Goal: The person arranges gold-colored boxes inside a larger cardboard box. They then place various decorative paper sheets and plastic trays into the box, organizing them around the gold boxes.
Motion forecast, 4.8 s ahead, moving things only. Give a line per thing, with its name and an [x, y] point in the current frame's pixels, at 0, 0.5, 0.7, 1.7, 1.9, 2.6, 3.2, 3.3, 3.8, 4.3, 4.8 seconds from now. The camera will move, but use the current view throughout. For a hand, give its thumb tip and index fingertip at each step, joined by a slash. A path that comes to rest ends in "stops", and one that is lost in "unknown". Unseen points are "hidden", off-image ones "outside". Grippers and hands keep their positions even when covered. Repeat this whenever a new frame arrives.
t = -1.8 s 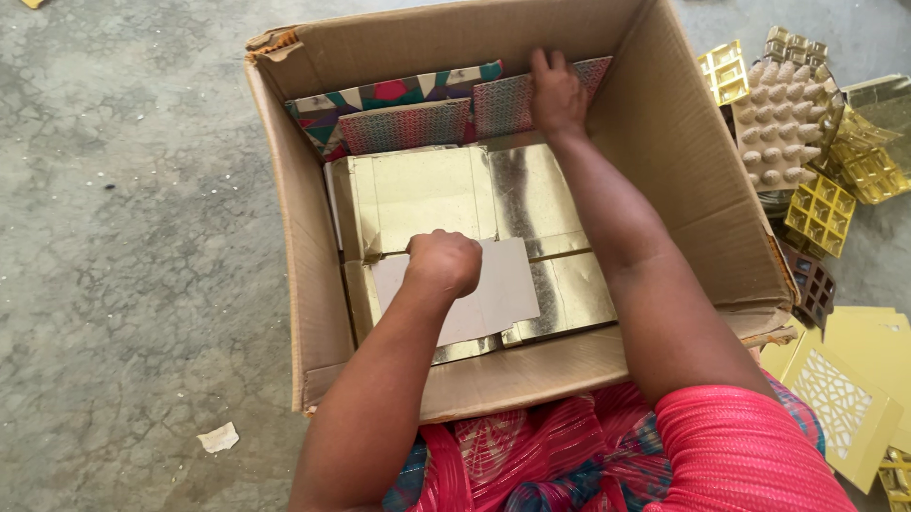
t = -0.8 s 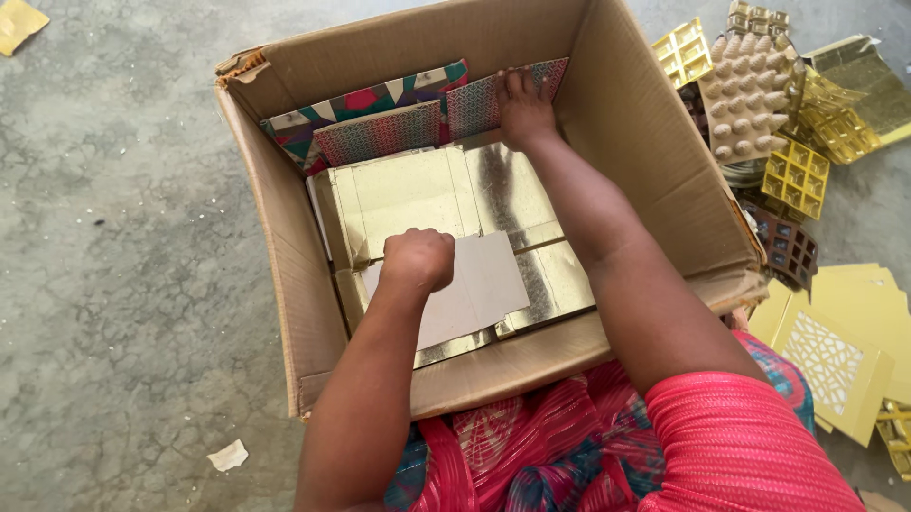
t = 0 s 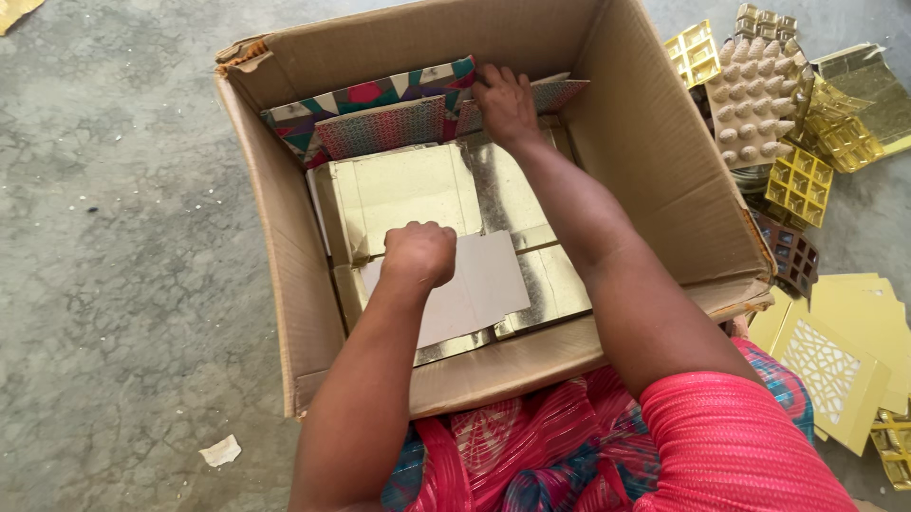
small pink and teal patterned card: [521, 104] [524, 99] [525, 96] [526, 95] [527, 95] [511, 96] [525, 129] [525, 129] [520, 136] [534, 99] [528, 28]
left hand: [431, 258]/[440, 252] [425, 262]/[437, 253] [427, 261]/[438, 251] [426, 260]/[439, 247] [427, 259]/[440, 246] [425, 259]/[440, 248] [431, 254]/[440, 244] [431, 255]/[440, 245] [431, 257]/[441, 248] [443, 209]/[438, 200] [417, 116]/[424, 71]
right hand: [485, 102]/[477, 98] [489, 102]/[479, 92] [468, 117]/[470, 98] [487, 81]/[475, 83] [492, 77]/[473, 76] [498, 103]/[472, 86] [443, 132]/[412, 109] [442, 133]/[407, 109] [524, 156]/[510, 129] [550, 81]/[538, 80] [589, 5]/[589, 12]

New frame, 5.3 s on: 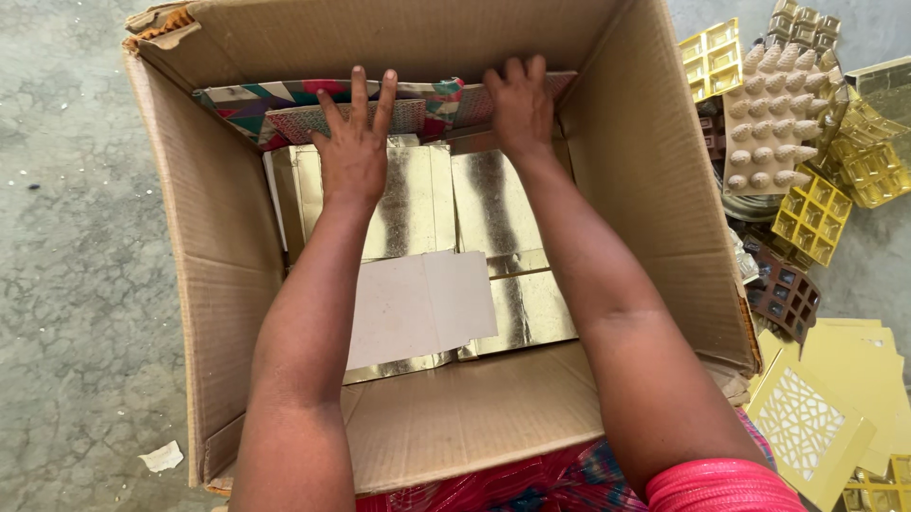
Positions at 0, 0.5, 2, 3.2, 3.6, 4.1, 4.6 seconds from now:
large brown cardboard box: [434, 228] [434, 228] [448, 300] [492, 294] [554, 300] stops
left hand: [355, 141]/[390, 73] [354, 136]/[388, 71] [558, 469]/[498, 440] [663, 403]/[644, 332] [669, 397]/[648, 332] [672, 392]/[636, 338] [673, 384]/[632, 345]
right hand: [504, 90]/[488, 78] [503, 86]/[485, 72] [579, 399]/[584, 379] [797, 328]/[814, 319] [759, 315]/[774, 299] [816, 346]/[840, 333] [755, 464]/[747, 475]

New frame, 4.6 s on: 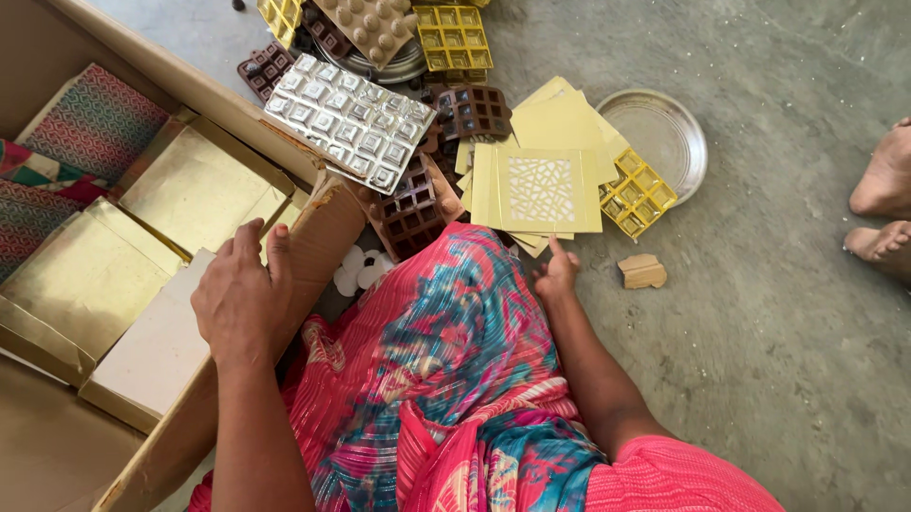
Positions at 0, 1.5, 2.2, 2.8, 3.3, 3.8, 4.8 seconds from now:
bunch of yellow lattice-cut sheets: hidden [564, 132] [563, 131] [559, 164] [558, 173] [560, 160] [605, 160]
gold plastic compartment tray: [635, 193] [635, 193] [635, 193] [616, 230] [628, 241] stops
right hand: [552, 237]/[564, 249] [498, 200]/[494, 204] [572, 176]/[581, 187] [547, 209]/[556, 213] [548, 229]/[576, 233] [553, 192]/[534, 199] [582, 187]/[597, 179]

